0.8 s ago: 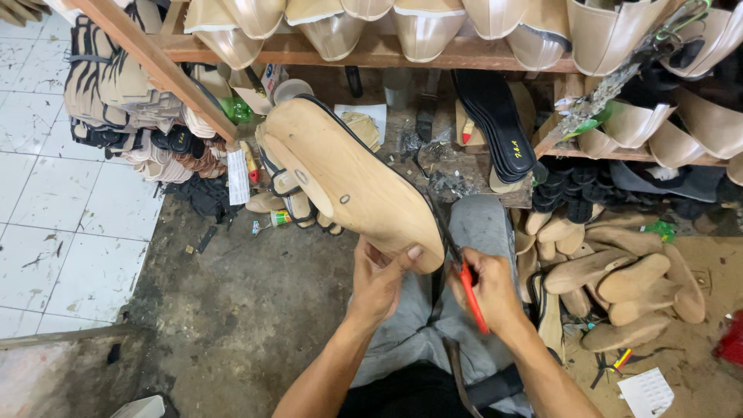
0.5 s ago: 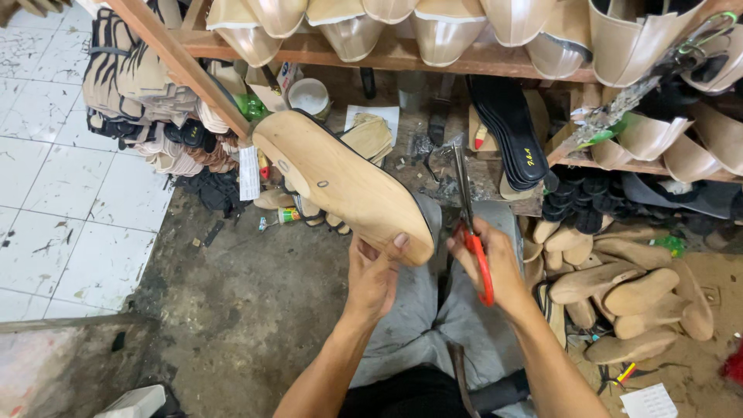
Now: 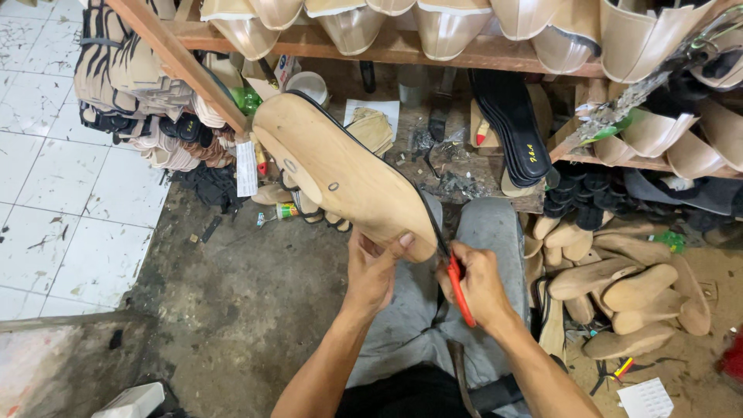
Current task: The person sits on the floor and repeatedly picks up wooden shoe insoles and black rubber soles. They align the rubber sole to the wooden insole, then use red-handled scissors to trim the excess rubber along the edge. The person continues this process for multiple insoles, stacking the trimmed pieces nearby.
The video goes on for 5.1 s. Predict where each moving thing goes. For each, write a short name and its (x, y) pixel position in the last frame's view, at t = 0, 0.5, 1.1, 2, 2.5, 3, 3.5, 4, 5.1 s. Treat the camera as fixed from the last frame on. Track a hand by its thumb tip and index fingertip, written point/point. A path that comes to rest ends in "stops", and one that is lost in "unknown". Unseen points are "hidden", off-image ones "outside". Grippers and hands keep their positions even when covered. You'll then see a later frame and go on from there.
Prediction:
red-handled scissors: (452, 267) (442, 154) (448, 162) stops
wooden shoe last with black sole: (345, 176) (366, 209) (409, 211) outside outside (583, 402) (585, 374) stops
wooden shoe last: hidden hidden hidden (499, 335) (499, 335) (499, 335) (500, 331) (548, 296) (455, 235)
left hand: (408, 238)/(391, 206) (418, 263)/(399, 230) (452, 274)/(438, 243) (388, 270)/(383, 240) (389, 269)/(383, 238) (386, 269)/(380, 239) (414, 285)/(423, 262) (411, 285)/(422, 263) (425, 245)/(428, 223)
right hand: (446, 266)/(453, 270) (443, 171)/(450, 161) (473, 264)/(458, 253) outside outside/(590, 404) (546, 380)/(530, 369) (482, 305)/(502, 300) (578, 301)/(575, 292) (485, 288)/(492, 241)

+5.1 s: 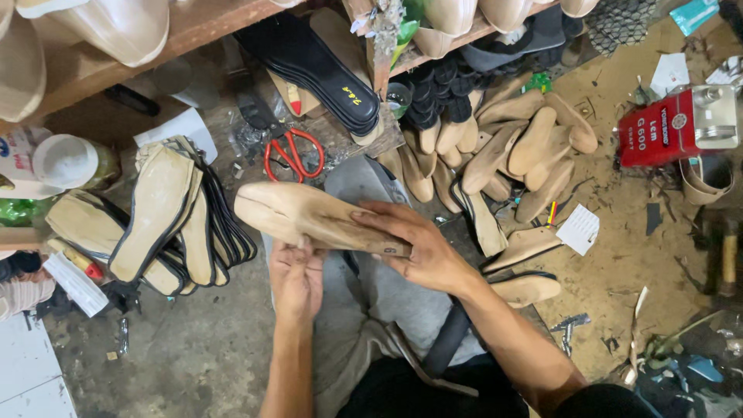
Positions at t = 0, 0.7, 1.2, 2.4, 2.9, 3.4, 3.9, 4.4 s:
wooden shoe last: (323, 219) (333, 221) (334, 222) (329, 229) (309, 243) (482, 171) (481, 170) (448, 200)
wooden shoe last: (549, 158) (549, 158) (549, 158) (517, 230) (307, 295) (296, 281) (296, 278) (303, 234)
left hand: (304, 243)/(297, 217) (280, 231)/(280, 212) (278, 234)/(276, 214) (284, 244)/(244, 226) (262, 302)/(312, 243) (251, 282)/(301, 239) (254, 281)/(300, 238) (283, 239)/(298, 199)
right hand: (375, 258)/(352, 211) (530, 173)/(516, 176) (559, 165)/(528, 165) (554, 164)/(541, 153) (336, 247)/(303, 204) (498, 196)/(503, 167) (487, 160)/(483, 155) (361, 287)/(334, 211)

